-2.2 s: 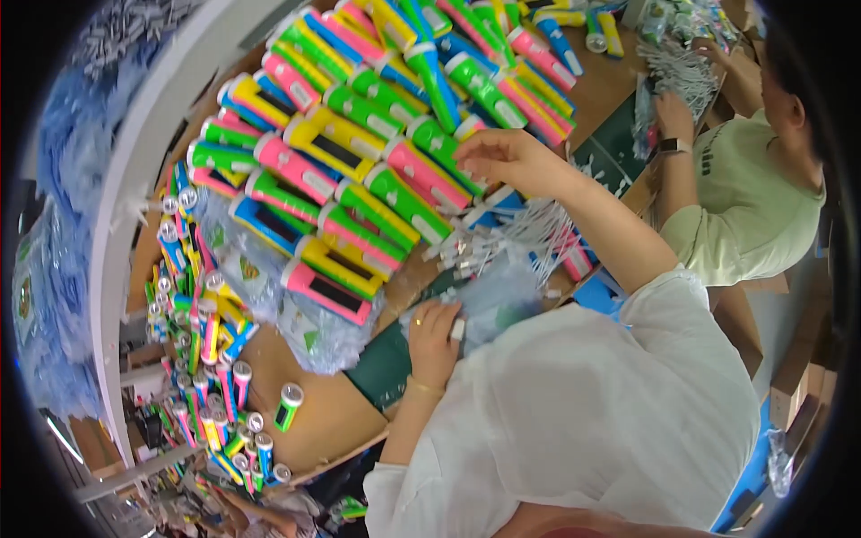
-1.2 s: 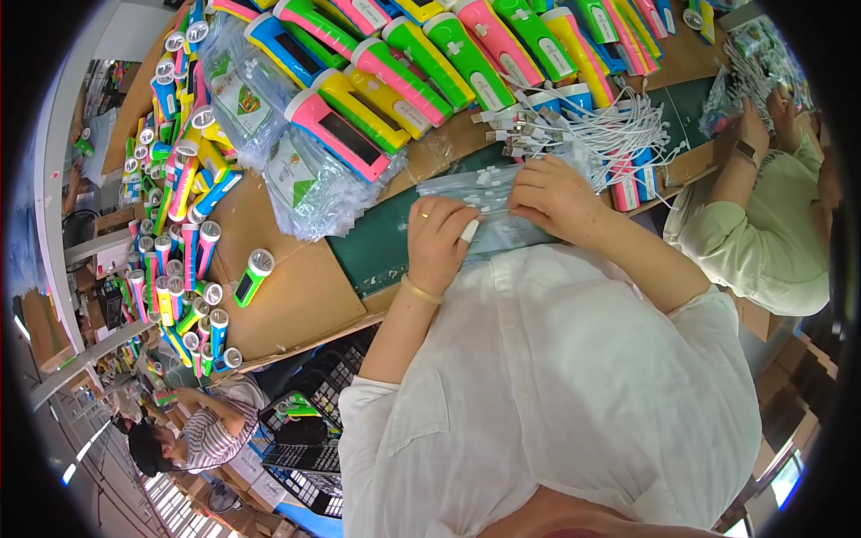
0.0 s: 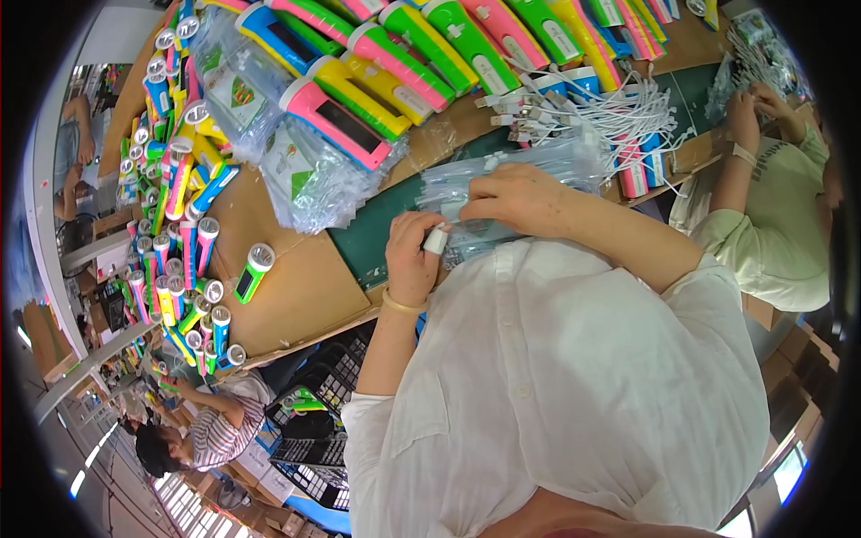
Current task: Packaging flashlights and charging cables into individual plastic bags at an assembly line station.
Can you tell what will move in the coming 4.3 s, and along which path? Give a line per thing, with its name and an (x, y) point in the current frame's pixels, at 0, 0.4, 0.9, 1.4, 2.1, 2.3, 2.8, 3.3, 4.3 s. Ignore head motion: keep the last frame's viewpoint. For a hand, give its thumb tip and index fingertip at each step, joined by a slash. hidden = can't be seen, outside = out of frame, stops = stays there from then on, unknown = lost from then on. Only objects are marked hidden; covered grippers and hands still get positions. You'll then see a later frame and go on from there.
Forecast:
pink and blue flashlight: (652, 159) (652, 159) (646, 148) (636, 127) (608, 135) (482, 172) (496, 232) (515, 230) (509, 235)
clear plastic zip bag: (491, 233) (503, 229) (528, 212) (530, 208) (523, 219) (526, 233) (510, 241) (518, 233) (510, 237)
white charging cable: hidden hidden hidden hidden hidden hidden hidden (588, 104) (529, 228)
left hand: (441, 227)/(438, 220) (437, 237)/(444, 227) (470, 237)/(471, 229) (473, 253)/(491, 240) (481, 255)/(487, 244) (484, 255)/(483, 245) (477, 252)/(468, 242) (463, 238)/(456, 232) (447, 234)/(433, 222)
right hand: (489, 216)/(470, 216) (515, 219)/(503, 211) (638, 161)/(636, 155) (640, 144)/(649, 113) (610, 173)/(583, 117) (500, 212)/(476, 157) (534, 231)/(521, 214) (616, 109)/(617, 106) (563, 211)/(568, 207)

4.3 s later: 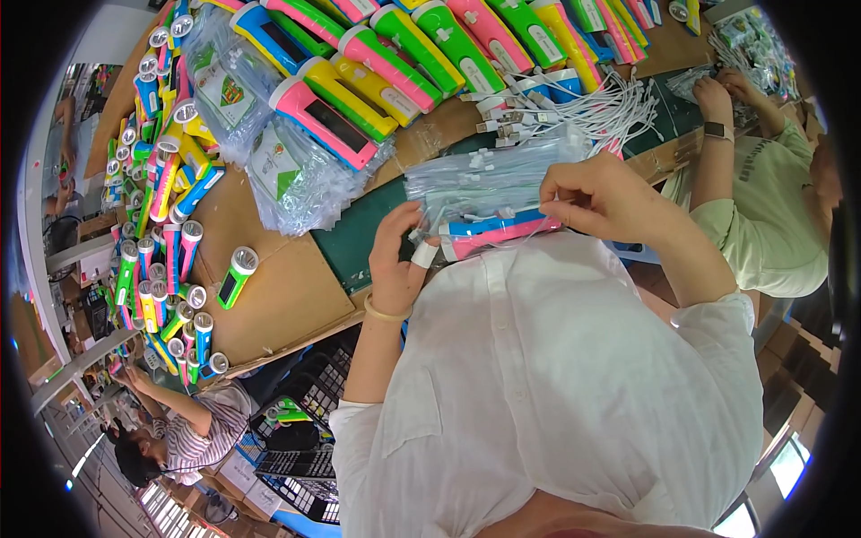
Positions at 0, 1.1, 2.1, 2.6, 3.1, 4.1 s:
clear plastic zip bag: hidden hidden (511, 205) (499, 216) (478, 231) (514, 212)
white charging cable: (518, 223) (497, 222) hidden hidden hidden hidden
left hand: (435, 233)/(421, 220) (409, 216)/(418, 214) (466, 195)/(465, 185) (471, 202)/(473, 187) (430, 226)/(428, 215) (465, 244)/(474, 236)
right hand: (552, 206)/(557, 203) (540, 213)/(539, 201) outside (487, 197)/(491, 186) (481, 208)/(460, 205) (602, 176)/(618, 138)

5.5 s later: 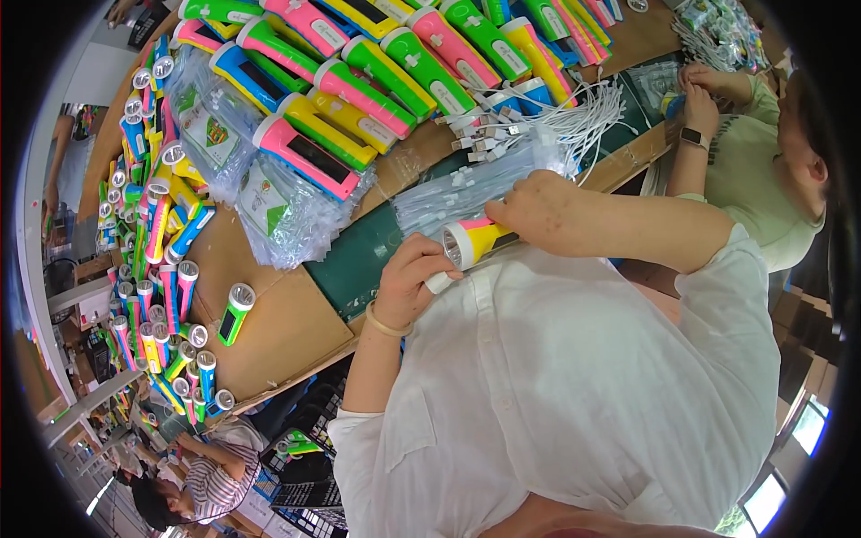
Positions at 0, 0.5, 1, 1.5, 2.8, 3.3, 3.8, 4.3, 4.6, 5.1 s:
yellow and pink flashlight: (482, 237) (489, 240) (489, 239) (486, 241) (486, 247) (516, 140) hidden hidden hidden hidden
clear plastic zip bag: (482, 250) (491, 244) (492, 244) (488, 245) (476, 249) (511, 123) outside hidden hidden hidden
clear plastic zip bag: hidden hidden hidden hidden hidden (497, 215) (497, 215) (477, 241) (465, 243) (467, 254)
white charging cable: hidden (500, 120) (583, 71) (551, 96) (478, 227) (520, 107) hidden hidden hidden hidden
left hand: (454, 273)/(452, 266) (453, 251)/(440, 241) (438, 259)/(427, 252) (439, 258)/(429, 252) (407, 257)/(407, 252) (435, 232)/(429, 211) (436, 230)/(436, 220) (444, 240)/(441, 234) (408, 260)/(409, 251) (426, 266)/(424, 253)
right hand: (523, 231)/(506, 214) (525, 153)/(515, 142) (603, 65)/(606, 67) (615, 84)/(616, 95) (479, 227)/(478, 212) (590, 123)/(583, 117) unknown

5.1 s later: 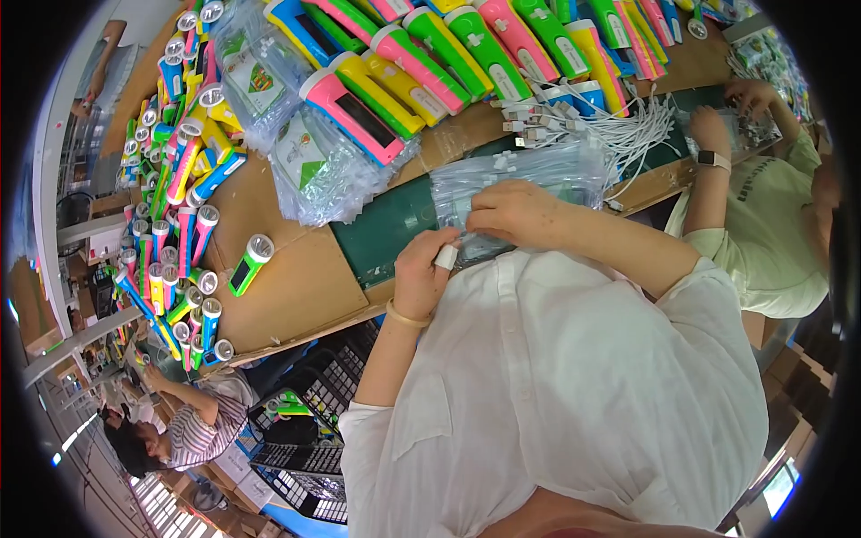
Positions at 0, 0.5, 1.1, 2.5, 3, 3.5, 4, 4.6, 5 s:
yellow and blue flashlight: (589, 102) (589, 102) (589, 105) (525, 127) (484, 208) (517, 237) (530, 229) stops
clear plastic zip bag: (495, 241) (526, 211) (529, 214) (530, 230) (516, 246) (519, 247) (526, 236) stops
white charging cable: hidden hidden hidden hidden hidden hidden (595, 110) (554, 182) (561, 212)
left hand: (453, 246)/(453, 233) (458, 246)/(458, 238) (477, 260)/(482, 253) (486, 260)/(491, 252) (477, 256)/(483, 247) (483, 240)/(484, 230) (470, 233)/(466, 225) (469, 241)/(464, 234) (469, 242)/(463, 233)
right hand: (485, 234)/(477, 230) (648, 170)/(646, 167) (601, 170)/(613, 157) (552, 194)/(510, 150) (515, 238)/(497, 198) (544, 235)/(536, 221) (623, 111)/(625, 106) (596, 173)/(606, 175) (603, 195)/(614, 190)

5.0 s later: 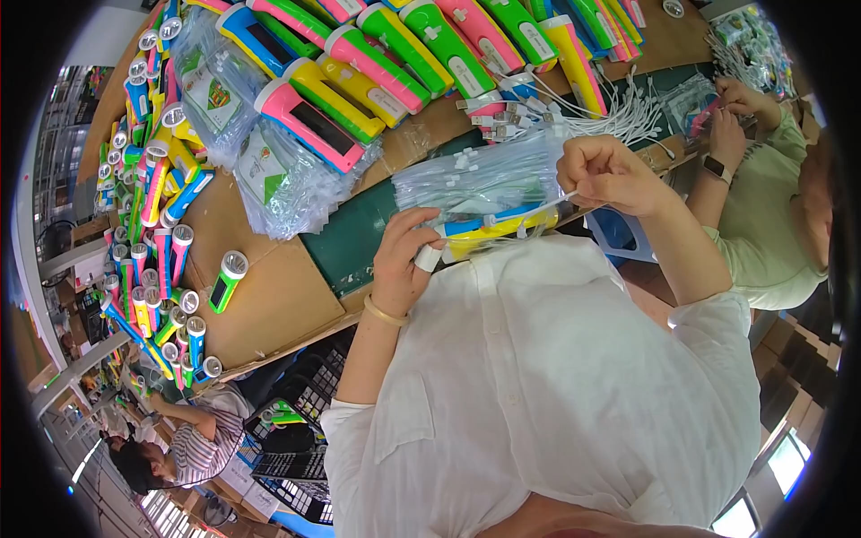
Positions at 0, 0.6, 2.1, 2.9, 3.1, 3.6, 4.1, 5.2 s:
yellow and blue flashlight: (498, 229) (496, 228) (496, 238) (496, 241) (494, 241) (553, 57) hidden hidden
clear plastic zip bag: (499, 233) (496, 232) (482, 238) (482, 243) (481, 242) (549, 38) hidden hidden
clear plastic zip bag: hidden hidden (482, 204) (482, 204) (482, 204) (482, 204) (482, 204) (468, 232)
white charging cable: (534, 210) (506, 211) (483, 222) (481, 229) (481, 228) (561, 28) hidden hidden
left hand: (441, 244)/(434, 236) (443, 246)/(436, 236) (410, 252)/(404, 244) (409, 263)/(403, 256) (404, 259)/(400, 253) (443, 204)/(439, 188) (445, 208)/(442, 200) (413, 248)/(412, 236)
right hand: (578, 190)/(590, 183) (537, 204)/(552, 197) (519, 218)/(517, 199) (510, 227)/(514, 218) (518, 216)/(521, 206) (608, 27)/(600, 33) unknown

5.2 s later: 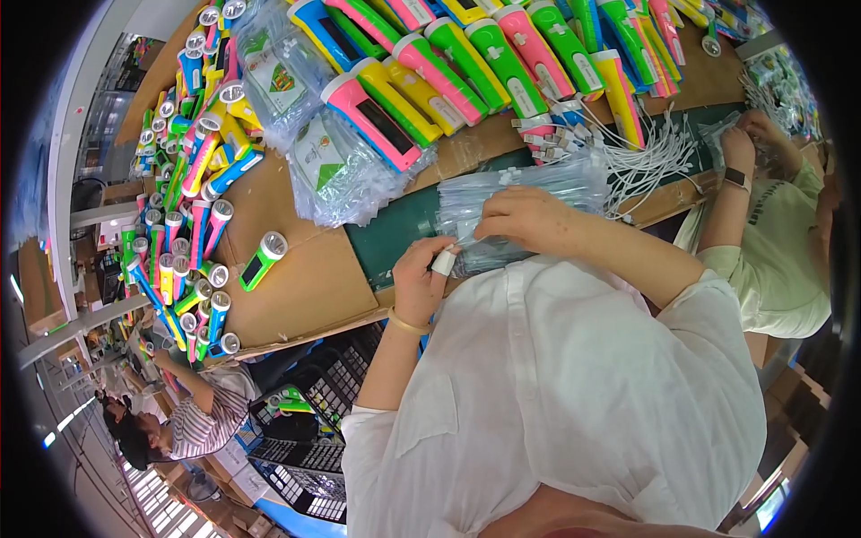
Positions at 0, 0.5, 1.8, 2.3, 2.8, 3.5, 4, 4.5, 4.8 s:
pink and yellow flashlight: (619, 98) (614, 87) (513, 187) (517, 239) (525, 242) (523, 246) stops
clear plastic zip bag: (500, 247) (526, 230) (530, 245) (516, 251) (516, 242) (517, 248) stops
white charging cable: hidden hidden hidden hidden (605, 149) (707, 74) (539, 216) (527, 247) (515, 235)
left hand: (451, 255)/(452, 243) (477, 252)/(481, 246) (492, 272)/(492, 264) (484, 266)/(482, 258) (471, 248)/(463, 241) (469, 259)/(460, 250) (475, 256)/(465, 248) (476, 257)/(464, 250) (467, 252)/(459, 238)
right hand: (497, 238)/(480, 236) (608, 103)/(623, 72) (505, 217)/(500, 164) (549, 245)/(533, 220) (622, 146)/(624, 145) (705, 108)/(691, 100) (577, 214)/(592, 227) (564, 263)/(569, 262) (546, 231)/(556, 228)

